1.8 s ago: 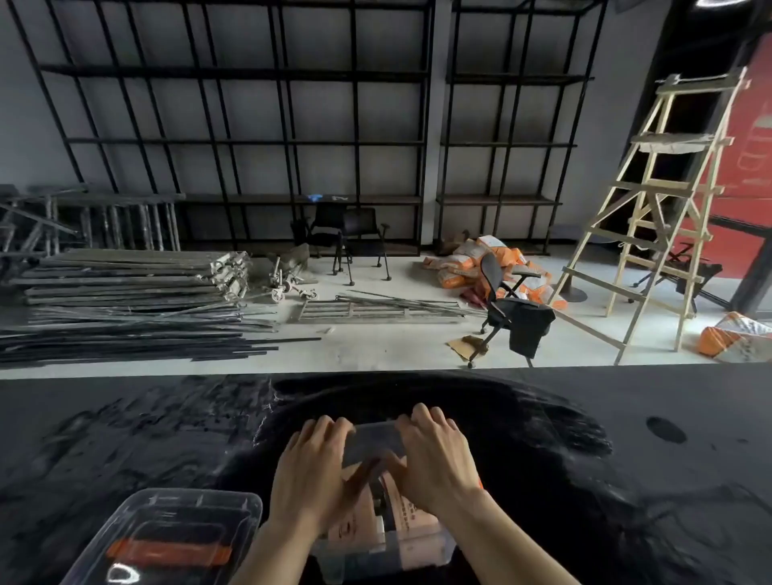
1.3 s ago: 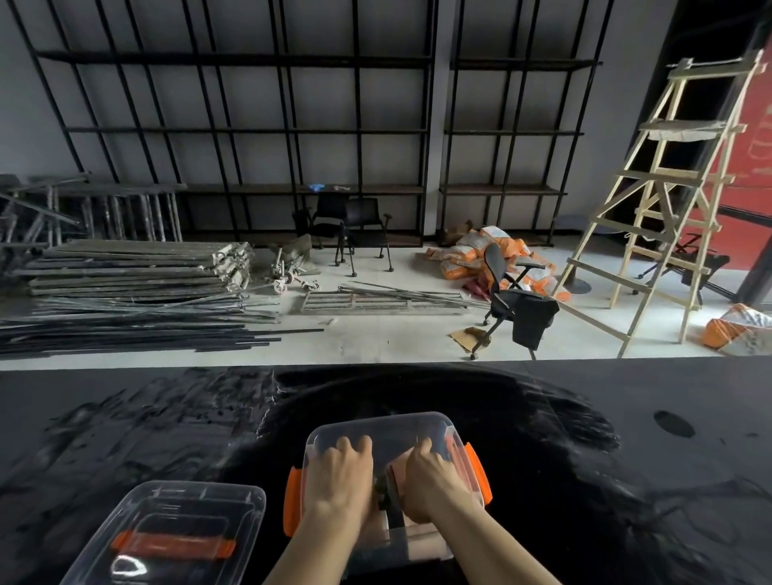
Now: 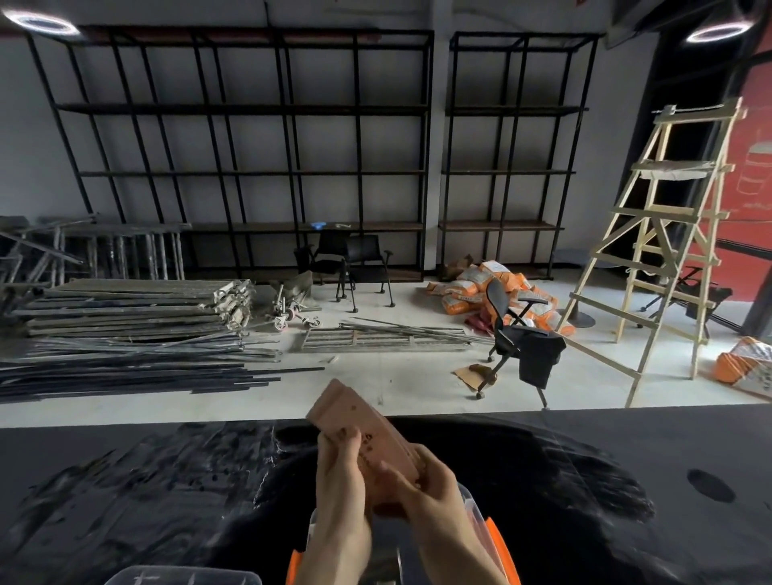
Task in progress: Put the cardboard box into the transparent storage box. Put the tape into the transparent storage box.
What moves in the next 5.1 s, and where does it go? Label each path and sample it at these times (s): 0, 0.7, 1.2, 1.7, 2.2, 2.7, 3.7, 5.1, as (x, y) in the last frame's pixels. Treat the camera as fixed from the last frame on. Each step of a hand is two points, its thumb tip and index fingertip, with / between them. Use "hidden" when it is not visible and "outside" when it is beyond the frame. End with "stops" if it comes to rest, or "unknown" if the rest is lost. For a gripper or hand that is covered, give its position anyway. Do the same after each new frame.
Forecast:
stack of flat brown cardboard boxes: (364, 437) (393, 446) (400, 461) (403, 481) (421, 494) (432, 547) (436, 584) (436, 580)
left hand: (360, 431)/(366, 421) (370, 383)/(360, 420) (385, 406)/(400, 418) (405, 449)/(411, 452) (413, 450)/(412, 464) (426, 518)/(418, 518) (428, 580)/(407, 567) (419, 547)/(418, 529)
right hand: (370, 471)/(379, 451) (394, 451)/(400, 436) (397, 469)/(388, 471) (414, 452)/(399, 467) (432, 478)/(422, 481) (466, 508)/(459, 477) (497, 568)/(511, 524) (511, 524)/(504, 513)

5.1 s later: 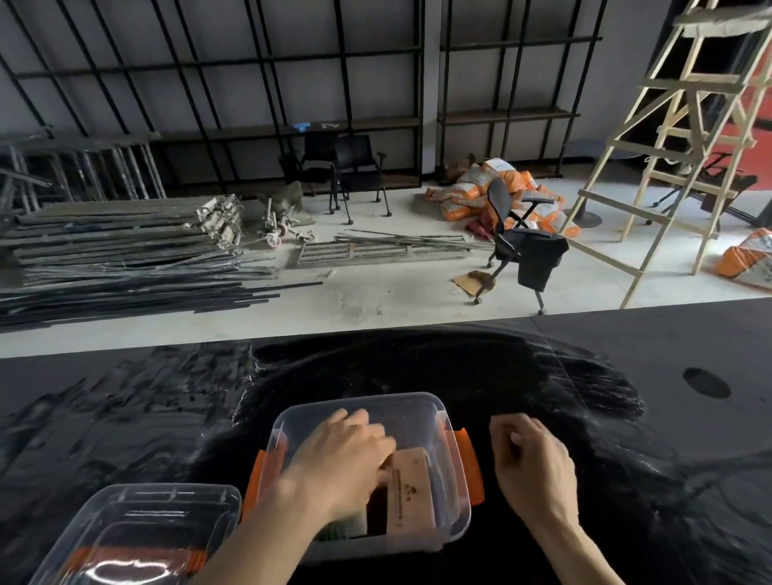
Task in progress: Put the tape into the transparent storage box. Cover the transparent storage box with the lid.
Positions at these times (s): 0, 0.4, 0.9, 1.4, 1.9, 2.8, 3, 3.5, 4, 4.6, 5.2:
transparent lid with orange handle: (139, 549) (139, 549) (139, 549) (139, 549) (139, 549) (147, 562) (163, 555) (114, 466) (277, 319) (340, 304) (362, 434)
stack of flat brown cardboard boxes: (409, 491) (399, 516) (400, 488) stops
green roll with white top: (343, 525) (343, 525) (343, 525) (314, 517) (303, 525) (319, 507) stops
round metallic tape roll: hidden (351, 462) (315, 458) stops
left hand: (391, 463)/(393, 444) (319, 468)/(364, 439) (298, 440)/(305, 399) (285, 419)/(277, 395) (295, 424)/(280, 395) (64, 484)/(62, 477) (61, 532)/(43, 531) outside (148, 314)/(154, 307) (195, 301)/(231, 298) (294, 425)/(273, 399)
right hand: (491, 434)/(484, 425) (396, 490)/(388, 492) (365, 460)/(368, 484) (333, 471)/(347, 487) (321, 497)/(317, 506) (91, 519)/(133, 492) (116, 567)/(208, 501) (141, 426)/(160, 402) (360, 316)/(362, 288) (481, 280)/(453, 292) (415, 386)/(437, 370)

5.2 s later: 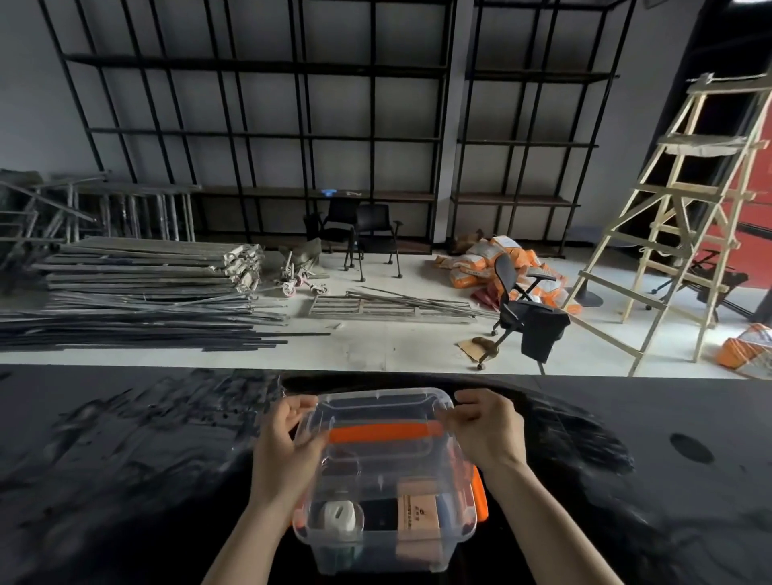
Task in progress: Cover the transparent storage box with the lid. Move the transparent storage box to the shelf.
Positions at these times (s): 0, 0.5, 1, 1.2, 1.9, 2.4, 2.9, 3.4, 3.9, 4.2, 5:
transparent storage box with orange latches: (386, 507) (386, 507) (386, 507) (386, 507) (386, 477) (402, 472) (529, 471) outside hidden hidden hidden
transparent lid with orange handle: (384, 452) (385, 474) (386, 449) (387, 449) (385, 449) (404, 444) (533, 442) outside hidden hidden hidden
stack of flat brown cardboard boxes: (419, 516) (419, 516) (419, 516) (419, 516) (417, 487) (432, 486) (559, 494) outside hidden hidden hidden
green roll with white top: (339, 526) (339, 526) (339, 526) (339, 526) (344, 494) (359, 486) (478, 470) outside outside hidden hidden
round metallic tape roll: (341, 479) hidden hidden hidden (348, 446) (363, 441) (485, 570) outside outside hidden hidden
left hand: (336, 428)/(321, 405) (351, 451)/(326, 422) (362, 425)/(296, 423) (365, 425)/(300, 410) (344, 410)/(302, 406) (349, 421)/(346, 407) (478, 403)/(477, 394) (743, 522)/(729, 496) outside unknown
right hand: (435, 407)/(453, 398) (433, 441)/(462, 420) (430, 418)/(460, 446) (430, 419)/(453, 438) (437, 415)/(456, 418) (455, 418)/(462, 414) (604, 431)/(606, 428) outside unknown

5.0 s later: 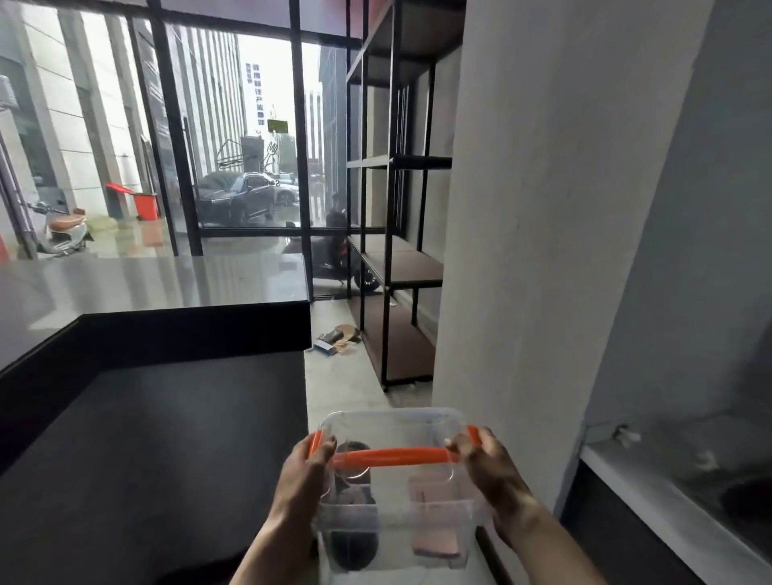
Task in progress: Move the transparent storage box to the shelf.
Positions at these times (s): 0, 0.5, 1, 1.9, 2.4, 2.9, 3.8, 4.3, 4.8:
transparent storage box with orange latches: (396, 499) (380, 350) (386, 291) (340, 246) (343, 235) (378, 235) (394, 258) stops
transparent lid with orange handle: (396, 463) (380, 328) (385, 277) (339, 238) (342, 229) (379, 230) (395, 255) stops
stack of flat brown cardboard boxes: (435, 514) (404, 365) (400, 299) (348, 251) (350, 240) (385, 240) (395, 263) hidden hidden
green roll with white top: (353, 525) (353, 357) (372, 293) (331, 247) (335, 235) (372, 237) (389, 261) hidden hidden
round metallic tape roll: (352, 462) (355, 323) (370, 274) (329, 236) (335, 226) (374, 226) (394, 249) hidden hidden
left hand: (333, 428)/(335, 434) (343, 307)/(341, 311) (361, 265)/(360, 270) (325, 229)/(326, 232) (332, 220)/(331, 223) (374, 223)/(374, 225) (394, 248)/(397, 247) stops
right hand: (453, 436)/(455, 431) (412, 311)/(426, 315) (406, 264)/(411, 265) (351, 231)/(355, 233) (353, 223)/(357, 225) (387, 226)/(395, 229) (399, 251)/(407, 251) stops

